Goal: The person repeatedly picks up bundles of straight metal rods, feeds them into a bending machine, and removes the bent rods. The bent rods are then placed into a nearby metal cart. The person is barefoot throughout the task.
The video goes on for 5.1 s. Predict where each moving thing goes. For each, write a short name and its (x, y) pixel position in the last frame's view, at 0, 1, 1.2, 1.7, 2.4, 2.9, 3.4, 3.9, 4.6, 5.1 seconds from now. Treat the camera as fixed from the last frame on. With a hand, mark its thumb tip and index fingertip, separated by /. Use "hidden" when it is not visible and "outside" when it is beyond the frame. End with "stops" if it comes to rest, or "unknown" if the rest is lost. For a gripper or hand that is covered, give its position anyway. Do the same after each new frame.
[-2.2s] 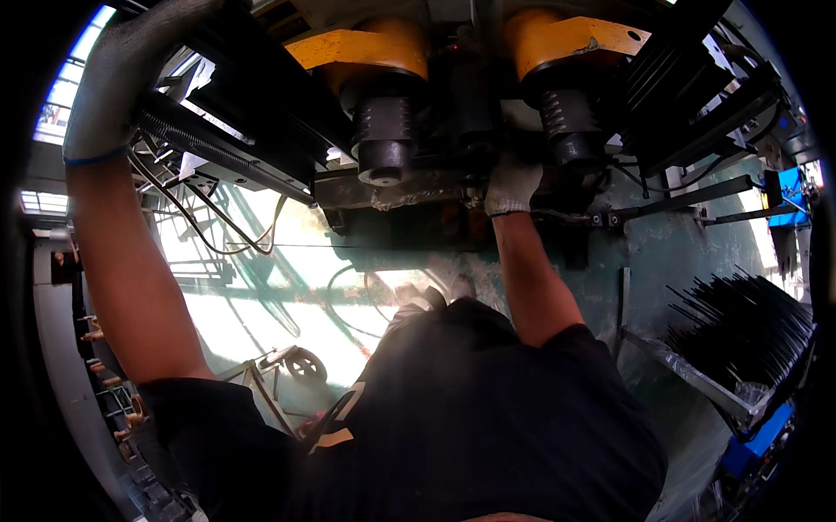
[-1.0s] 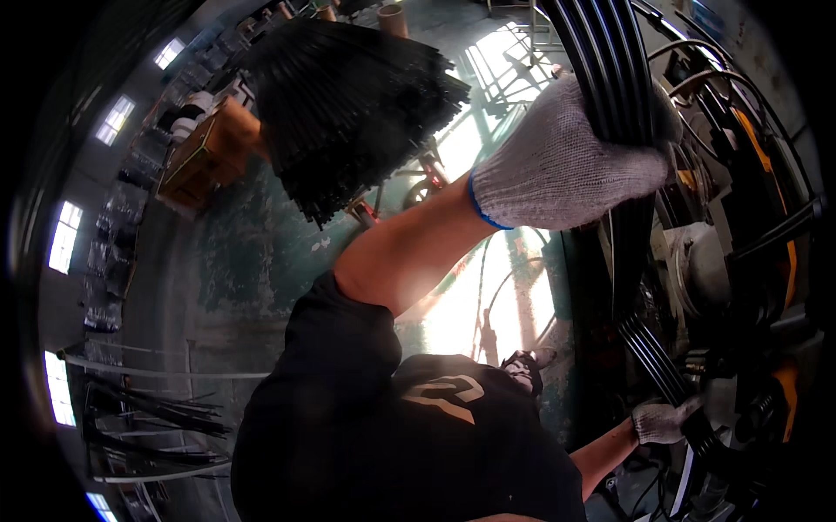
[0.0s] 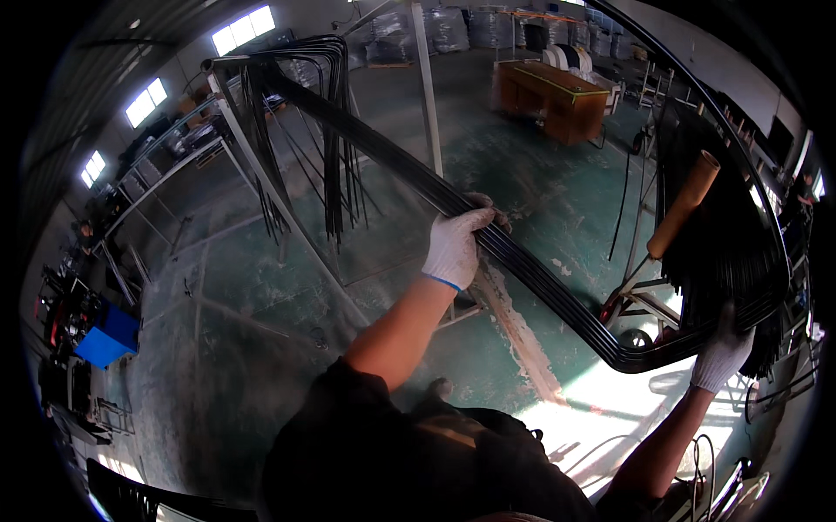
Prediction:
bundle of black metal rods: hidden hidden hidden hidden (736, 232) (741, 290) (731, 436) outside hidden hidden
left hand: (489, 215)/(488, 205) (402, 221)/(410, 225) (510, 240)/(513, 244) (660, 261)/(662, 262) (668, 237)/(670, 239) (733, 226)/(735, 244) (766, 331)/(765, 347) unknown
right hand: (731, 301)/(739, 300) (645, 210)/(667, 206) (718, 254)/(741, 270) (720, 261)/(728, 269) (737, 269)/(735, 289) (737, 449)/(744, 456) unknown

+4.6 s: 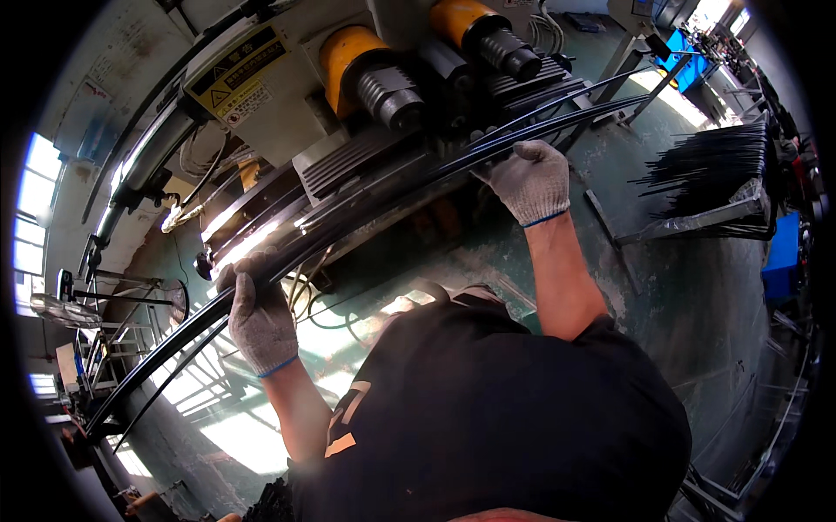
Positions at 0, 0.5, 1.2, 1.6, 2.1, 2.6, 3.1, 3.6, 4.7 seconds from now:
bundle of black metal rods: (392, 193) (408, 151) (437, 127) (440, 119) (384, 151) (383, 161) (356, 171) (354, 183) (355, 173)
left hand: (245, 279)/(238, 262) (189, 252)/(196, 238) (247, 217)/(255, 210) (217, 245)/(222, 236) (214, 253)/(217, 243) (238, 231)/(245, 221) (173, 316)/(176, 306) (147, 354)/(152, 344) (152, 339)/(151, 332)
right hand: (520, 134)/(504, 130) (488, 113)/(496, 114) (468, 95)/(469, 96) (465, 93)/(465, 99) (500, 121)/(495, 123) (500, 142)/(494, 138) (494, 191)/(499, 194) (472, 264)/(476, 277) (453, 265)/(458, 271)

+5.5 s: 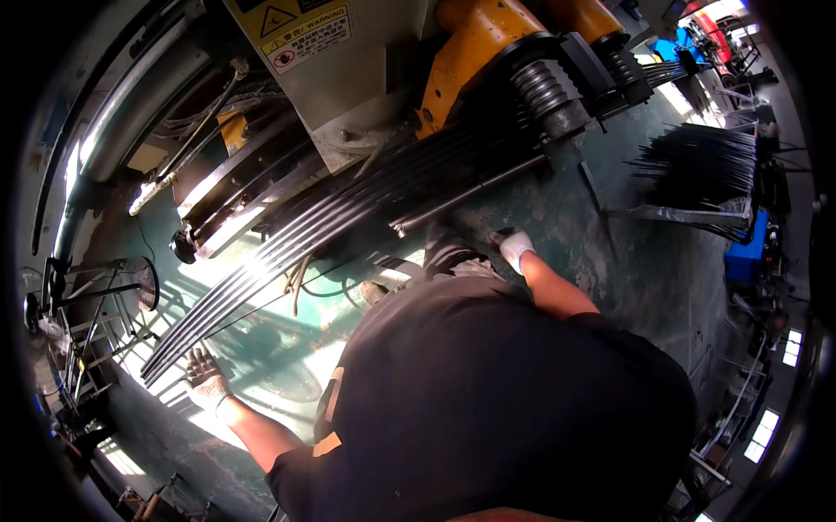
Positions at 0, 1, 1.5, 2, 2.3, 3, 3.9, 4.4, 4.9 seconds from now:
bundle of black metal rods: (490, 141) (490, 141) (524, 100) (527, 107) (528, 113) (535, 108) (548, 110) (549, 109) (559, 116)
left hand: (178, 378)/(183, 355) (317, 258)/(321, 242) (236, 279)/(261, 238) (171, 272)/(177, 235) (71, 187)/(92, 153) unknown
right hand: (491, 234)/(493, 239) (538, 217)/(538, 217) (602, 109)/(585, 100) (575, 84)/(565, 73) (555, 89)/(547, 69) (568, 84)/(567, 68) (576, 81)/(575, 72) (567, 81)/(569, 71) (562, 84)/(555, 81)

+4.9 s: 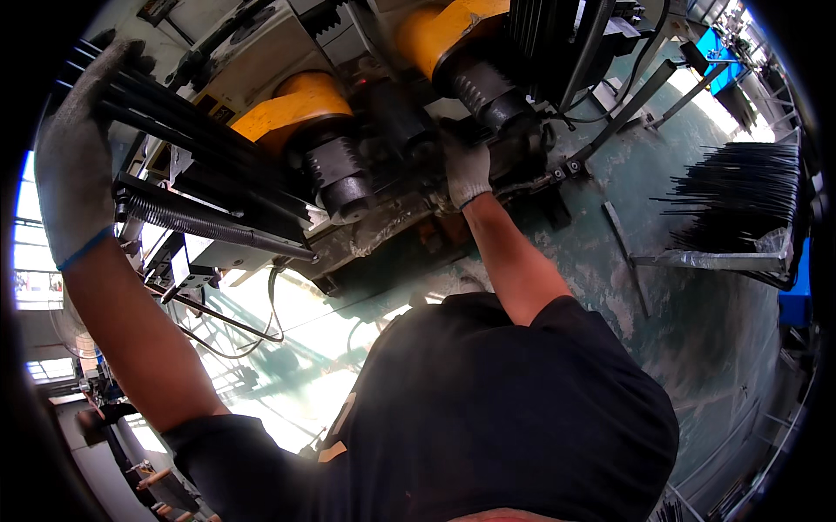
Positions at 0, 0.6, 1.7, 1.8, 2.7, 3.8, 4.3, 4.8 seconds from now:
bundle of black metal rods: (418, 170) (418, 165) (442, 236) (452, 294) outside hidden hidden hidden
left hand: (99, 83)/(121, 43) (82, 140)/(105, 84) (101, 420)/(76, 420) outside outside outside outside outside
right hand: (440, 126)/(437, 124) (435, 136)/(434, 133) (474, 172)/(461, 165) (490, 192)/(475, 188) outside outside outside outside

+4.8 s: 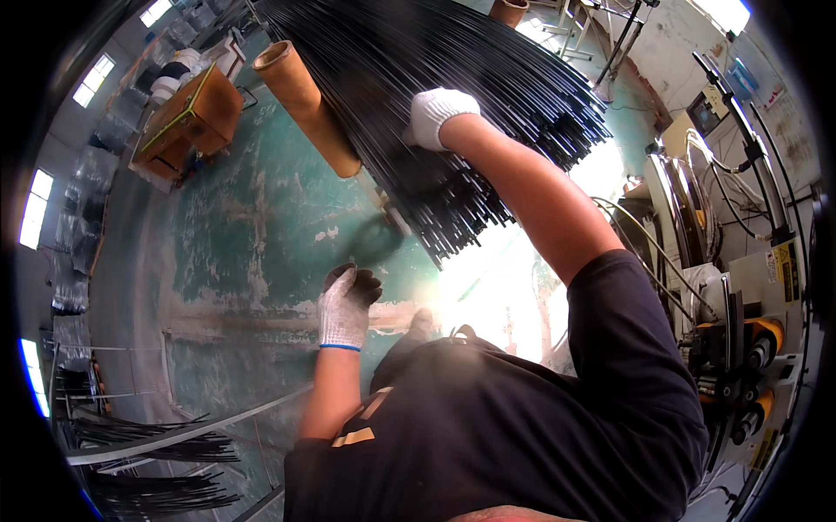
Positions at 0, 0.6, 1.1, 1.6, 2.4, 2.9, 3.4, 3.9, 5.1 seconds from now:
bundle of black metal rods: hidden (376, 56) (466, 99) (628, 294) (726, 327) (732, 341) (732, 362) (725, 381) (720, 336)
left hand: (349, 270)/(352, 265) (318, 216)/(321, 213) (368, 101)/(395, 112) (574, 185)/(586, 194) (734, 239)/(736, 244) (716, 194)/(718, 202) (731, 222)/(729, 229) (722, 213)/(723, 219) (725, 234)/(724, 241)
right hand: (413, 132)/(424, 122) (427, 101)/(446, 116) (618, 266)/(642, 262) (676, 446)/(684, 447) (720, 409)/(719, 407) (721, 410)/(722, 411) (729, 413)/(727, 409) (720, 401)/(719, 399) (695, 424)/(699, 418)

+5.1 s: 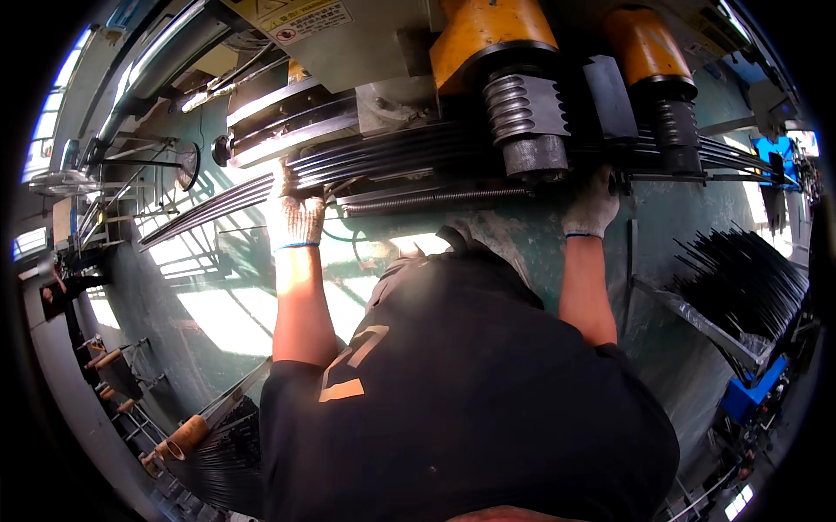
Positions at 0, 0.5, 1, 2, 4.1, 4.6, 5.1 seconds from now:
bundle of black metal rods: (464, 147) (403, 148) (446, 141) (501, 145) (574, 133) (584, 147) (603, 161)
left hand: (275, 163)/(290, 151) (192, 218)/(201, 200) (147, 245)/(153, 232) (144, 236)/(144, 224) (240, 197)/(255, 180) (180, 196)/(198, 162) unknown
right hand: (606, 175)/(600, 155) (596, 216)/(587, 200) (521, 254)/(517, 256) (488, 263)/(484, 270) (606, 181)/(601, 171) (621, 130)/(622, 120) (624, 112)/(617, 105)

